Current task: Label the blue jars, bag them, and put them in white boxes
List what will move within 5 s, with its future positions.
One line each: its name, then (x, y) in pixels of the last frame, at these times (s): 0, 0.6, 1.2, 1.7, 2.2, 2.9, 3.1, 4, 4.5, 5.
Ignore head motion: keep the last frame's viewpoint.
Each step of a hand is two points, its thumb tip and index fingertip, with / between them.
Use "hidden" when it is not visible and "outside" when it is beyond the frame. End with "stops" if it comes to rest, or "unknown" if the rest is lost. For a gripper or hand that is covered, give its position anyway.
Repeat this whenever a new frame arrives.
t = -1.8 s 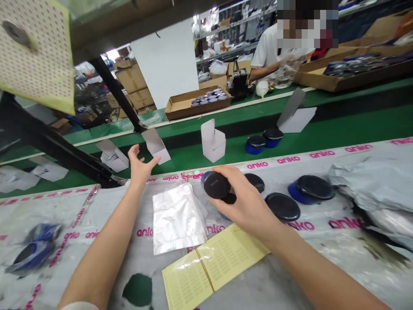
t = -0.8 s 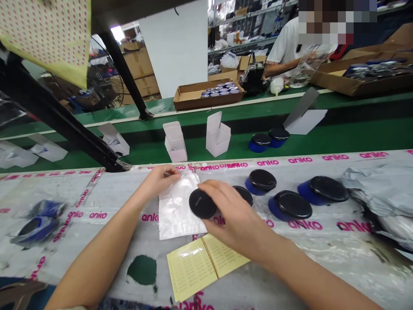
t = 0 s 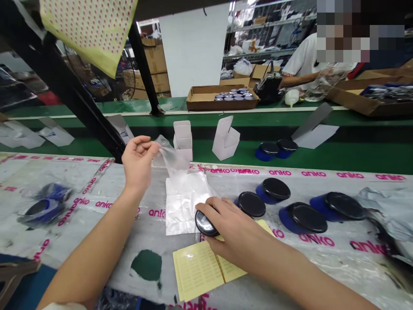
blue jar with black lid: (206, 222) (210, 223) (210, 223) (210, 223) (213, 213) (213, 193) (215, 188) (205, 181) (184, 181) (180, 179)
clear plastic bag: (172, 158) (184, 181) (192, 176) (189, 179) (198, 180) (196, 191) (198, 186) (196, 186) (175, 185) (169, 183)
left hand: (164, 146)/(154, 142) (188, 162)/(176, 161) (193, 168)/(183, 160) (180, 160)/(170, 152) (193, 170)/(189, 168) (202, 178)/(201, 177) (202, 178)/(203, 179) (196, 174)/(200, 175) (180, 165)/(180, 168) (171, 173)/(177, 162)
right hand: (212, 238)/(195, 212) (200, 164)/(192, 161) (193, 167)/(192, 171) (215, 186)/(207, 174) (208, 228)/(203, 178) (202, 210)/(212, 164) (204, 200)/(209, 167) (198, 163)/(206, 176) (188, 172)/(195, 168) (184, 172)/(186, 170)

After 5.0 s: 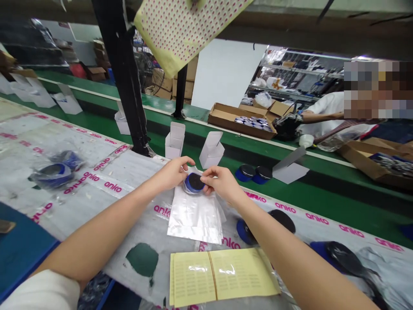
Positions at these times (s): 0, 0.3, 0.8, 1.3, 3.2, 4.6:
blue jar with black lid: (194, 183) (197, 181) (192, 186) (170, 141) hidden hidden
clear plastic bag: (194, 184) (197, 182) (189, 185) (168, 141) hidden hidden
small white box: (175, 142) (175, 142) (175, 142) (171, 155) (186, 128) (186, 128)
small white box: (212, 151) (212, 151) (212, 151) (212, 151) hidden (176, 158)
blue jar with black lid: (245, 173) (245, 173) (245, 173) (245, 173) (245, 173) (249, 199)
blue jar with black lid: (261, 175) (261, 175) (261, 175) (261, 175) hidden (248, 207)
left hand: (188, 175)/(195, 167) (186, 171)/(196, 160) (173, 145)/(168, 133) (177, 155)/(168, 142) unknown
right hand: (200, 177)/(202, 177) (209, 175)/(205, 167) (190, 195)/(188, 184) (171, 143)/(167, 129) (231, 145)/(229, 132) (242, 202)/(233, 181)

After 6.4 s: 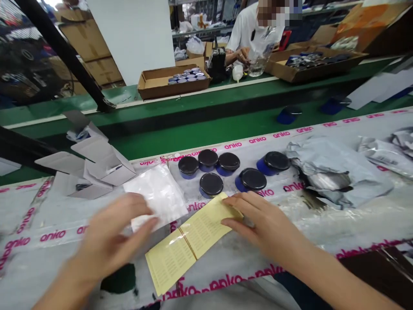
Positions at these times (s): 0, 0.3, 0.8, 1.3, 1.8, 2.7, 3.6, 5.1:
blue jar with black lid: (188, 167) (188, 167) (188, 167) (188, 167) (188, 167) (188, 167) (178, 203) (171, 205)
right hand: (224, 217)/(221, 206) (231, 219)/(225, 210) (227, 222)/(228, 215) (223, 212)/(216, 209) (222, 216)/(218, 221) (246, 207)/(246, 208) (191, 210)/(190, 219) (176, 208)/(173, 211)

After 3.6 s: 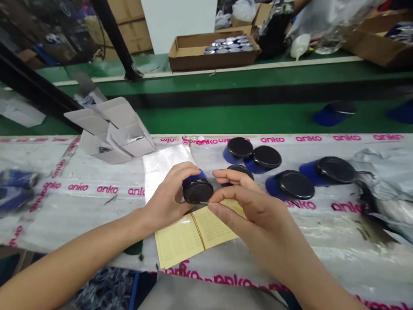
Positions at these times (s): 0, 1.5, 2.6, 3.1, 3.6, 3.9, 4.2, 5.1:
yellow label sheets: (199, 231) (199, 231) (199, 231) (199, 231) (199, 231) (203, 229) (207, 231) (212, 231)
blue jar with black lid: (197, 189) (187, 189) (207, 175) (208, 172) (211, 170) (214, 168) stops
left hand: (203, 200)/(204, 174) (198, 199)/(191, 177) (183, 165)/(189, 147) (172, 149)/(176, 139) (170, 147)/(175, 137) (213, 200)/(206, 202) (237, 211)/(233, 209) (228, 196)/(226, 201)
right hand: (212, 200)/(210, 210) (194, 193)/(190, 196) (208, 182)/(197, 160) (211, 177)/(200, 156) (210, 179)/(205, 158) (254, 199)/(258, 204) (241, 215)/(245, 202) (244, 186)/(251, 155)

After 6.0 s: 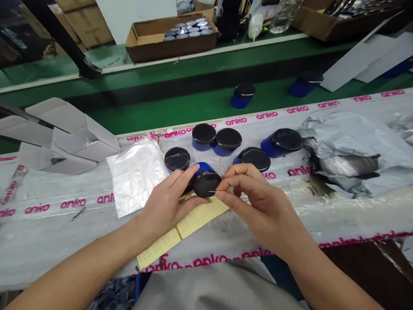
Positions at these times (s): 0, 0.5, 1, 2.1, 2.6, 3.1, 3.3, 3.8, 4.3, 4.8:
yellow label sheets: (181, 228) (181, 228) (181, 228) (181, 228) (189, 224) (190, 222) (191, 222) (188, 222) stops
blue jar with black lid: (205, 180) (205, 180) (204, 179) (200, 166) stops
left hand: (205, 198)/(202, 167) (206, 198)/(202, 167) (205, 197)/(204, 167) (189, 184)/(184, 181) (198, 201)/(196, 201) (198, 203)/(208, 203) (198, 204)/(206, 209) (206, 205)/(208, 208) (207, 206)/(214, 201) (214, 209)/(219, 204)
right hand: (221, 190)/(218, 197) (216, 186)/(211, 193) (217, 186)/(211, 191) (199, 172)/(203, 152) (211, 214)/(209, 203) (215, 211)/(209, 208) (214, 210)/(209, 214) (219, 213)/(208, 217) (223, 203)/(227, 211) (218, 200)/(223, 208)

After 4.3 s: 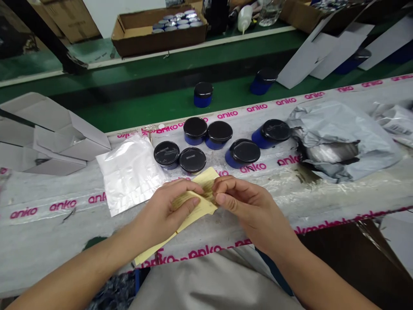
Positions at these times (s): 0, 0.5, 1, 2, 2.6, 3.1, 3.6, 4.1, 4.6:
blue jar with black lid: (195, 131) (195, 131) (195, 131) (195, 131) (195, 131) (195, 131) (180, 134) (180, 130) (174, 134)
left hand: (199, 199)/(206, 194) (205, 201)/(210, 196) (206, 202)/(208, 202) (193, 190)/(169, 151) (167, 141)/(112, 76) (197, 143)/(191, 80) (176, 131)/(162, 79) (177, 139)/(159, 79) (175, 144)/(157, 83)
right hand: (213, 194)/(218, 202) (208, 191)/(213, 199) (213, 182)/(216, 194) (194, 184)/(200, 193) (224, 165)/(219, 167) (221, 113)/(222, 116) (178, 141)/(174, 102) (185, 133)/(161, 96) (173, 120)/(175, 127)

